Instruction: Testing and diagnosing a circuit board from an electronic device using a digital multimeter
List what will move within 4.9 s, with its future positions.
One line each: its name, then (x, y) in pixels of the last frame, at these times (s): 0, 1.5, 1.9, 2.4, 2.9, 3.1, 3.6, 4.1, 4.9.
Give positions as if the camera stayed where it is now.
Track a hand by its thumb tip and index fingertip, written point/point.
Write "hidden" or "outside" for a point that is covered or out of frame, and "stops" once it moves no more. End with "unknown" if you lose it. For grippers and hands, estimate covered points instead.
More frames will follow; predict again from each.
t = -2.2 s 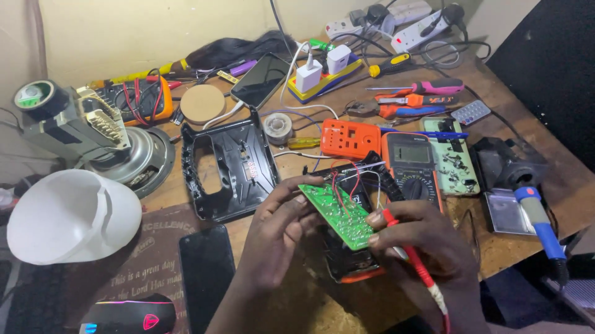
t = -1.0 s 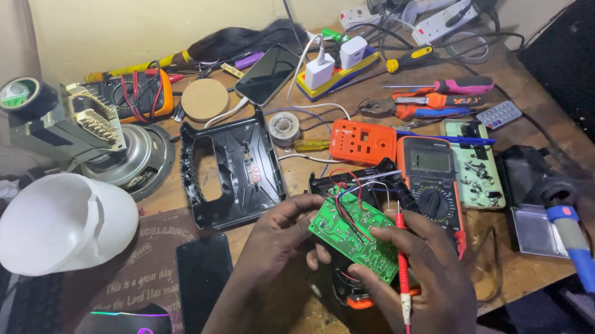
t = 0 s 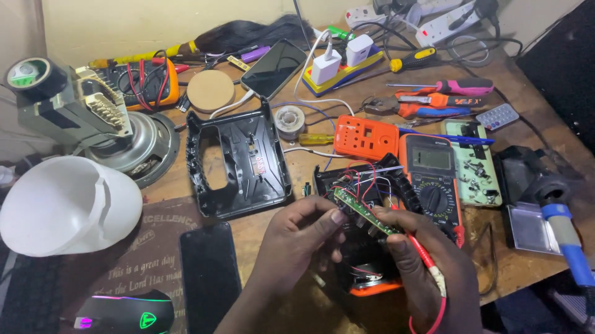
green and yellow circuit board: (364, 214) (367, 226) stops
red multimeter probe: (420, 251) (411, 250) stops
right hand: (394, 236)/(378, 221) (375, 247)/(374, 226) (374, 248)/(375, 227) (367, 252)/(372, 227) (367, 252)/(371, 227) stops

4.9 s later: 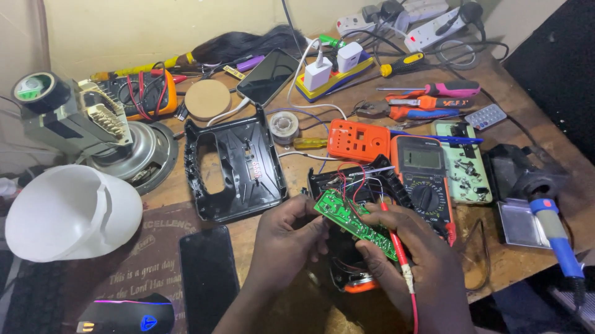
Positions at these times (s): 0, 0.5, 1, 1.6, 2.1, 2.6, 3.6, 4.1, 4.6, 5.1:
green and yellow circuit board: (356, 225) (357, 224) (360, 217) (369, 175) (362, 165) (361, 166) (360, 173) stops
red multimeter probe: (397, 244) (398, 244) (405, 241) (421, 146) (406, 136) (403, 135) (402, 140) (403, 138) (395, 139) (392, 141)
left hand: (329, 217)/(326, 225) (327, 216)/(330, 223) (330, 214)/(334, 223) (356, 192)/(349, 152) (346, 173)/(347, 161) (349, 177)/(346, 173) stops
right hand: (363, 246)/(364, 223) (362, 246)/(364, 221) (374, 236)/(369, 217) (383, 136)/(372, 156) (376, 124)/(359, 135) (378, 112)/(362, 136) (376, 118)/(359, 135) (376, 121)/(359, 136) (374, 119)/(363, 134) (370, 120)/(361, 140)

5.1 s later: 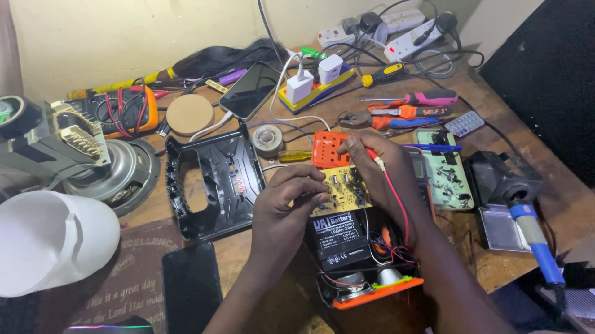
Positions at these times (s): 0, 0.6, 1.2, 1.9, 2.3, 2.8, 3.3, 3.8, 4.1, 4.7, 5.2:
right hand: (347, 134)/(340, 153) (347, 134)/(344, 157) (346, 133)/(346, 160) (345, 139)/(350, 166) (346, 138)/(347, 162) (347, 142)/(339, 159) (347, 142)/(338, 158) (344, 136)/(344, 159) (347, 138)/(343, 160) (346, 142)/(343, 161) (348, 144)/(338, 159)

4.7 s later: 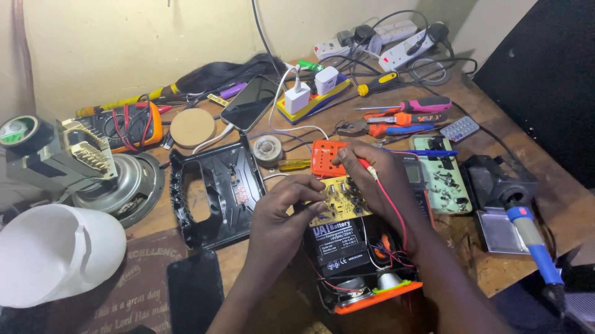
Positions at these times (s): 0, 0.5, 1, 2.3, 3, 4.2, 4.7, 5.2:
green and yellow circuit board: (337, 199) (338, 201) (333, 188) (327, 187) stops
red multimeter probe: (363, 162) (363, 165) (391, 146) (364, 179) stops
left hand: (325, 205)/(325, 200) (328, 207)/(320, 206) (317, 200)/(310, 196) stops
right hand: (341, 150)/(339, 169) (342, 152)/(334, 167) (370, 132)/(352, 118) (338, 185)/(346, 192) (334, 184)/(330, 189) (331, 191)/(339, 196) stops

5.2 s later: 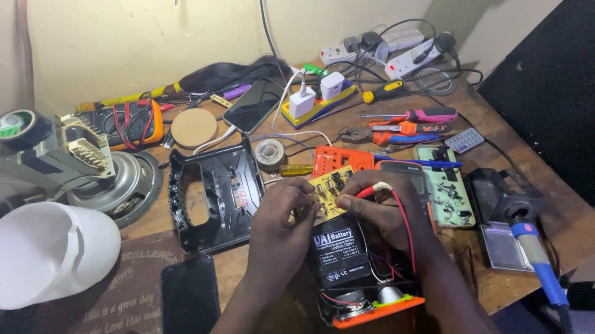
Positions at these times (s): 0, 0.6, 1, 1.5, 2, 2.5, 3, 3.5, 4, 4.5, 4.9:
green and yellow circuit board: (330, 194) (330, 194) (330, 194) (330, 195) (334, 196) (341, 188) (318, 174) (323, 175) stops
red multimeter probe: (364, 192) (365, 192) (365, 191) (371, 190) (373, 162) (392, 160) (409, 177) (358, 192) (361, 193) (355, 201) (350, 208)
left hand: (317, 207)/(311, 207) (317, 207)/(310, 208) (317, 206)/(309, 208) (316, 206)/(308, 209) (316, 208)/(310, 208) (335, 225)/(322, 179) (296, 187)/(311, 179) (306, 190)/(322, 180) (311, 194)/(326, 180) (312, 194)/(319, 173) (309, 192)/(318, 175)
right hand: (337, 200)/(346, 207) (338, 200)/(344, 207) (339, 199)/(346, 207) (343, 195)/(344, 203) (357, 161)/(352, 156) (368, 157)/(360, 152) (386, 171)/(364, 168) (339, 190)/(333, 187) (341, 190)/(335, 187) (336, 198)/(327, 192) (328, 205)/(323, 200)

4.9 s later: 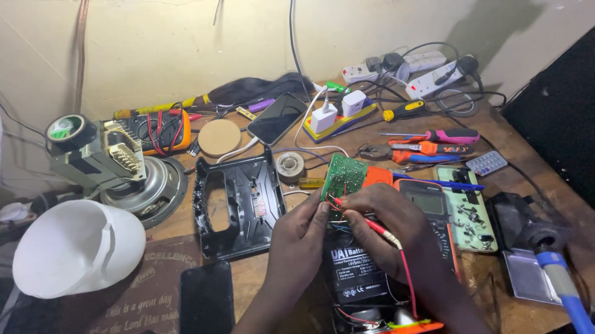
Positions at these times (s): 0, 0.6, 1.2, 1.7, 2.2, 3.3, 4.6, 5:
green and yellow circuit board: (343, 186) (345, 188) (343, 188) (342, 190) (340, 191) (336, 192) (346, 199) (342, 203)
red multimeter probe: (369, 222) (377, 212) (374, 217) (386, 209) (397, 183) (391, 180) (407, 182) (398, 185)
left hand: (328, 204)/(337, 188) (328, 204)/(344, 199) (328, 204)/(342, 198) (325, 203)/(340, 202) (323, 204)/(336, 196) (318, 202)/(329, 189) (341, 228)/(329, 180) (333, 224)/(327, 185)
right hand: (348, 217)/(343, 212) (355, 207)/(354, 203) (352, 211)/(347, 206) (365, 202)/(359, 198) (371, 179)/(368, 165) (363, 192)/(365, 161) (381, 197)/(375, 170) (374, 185)/(369, 181)

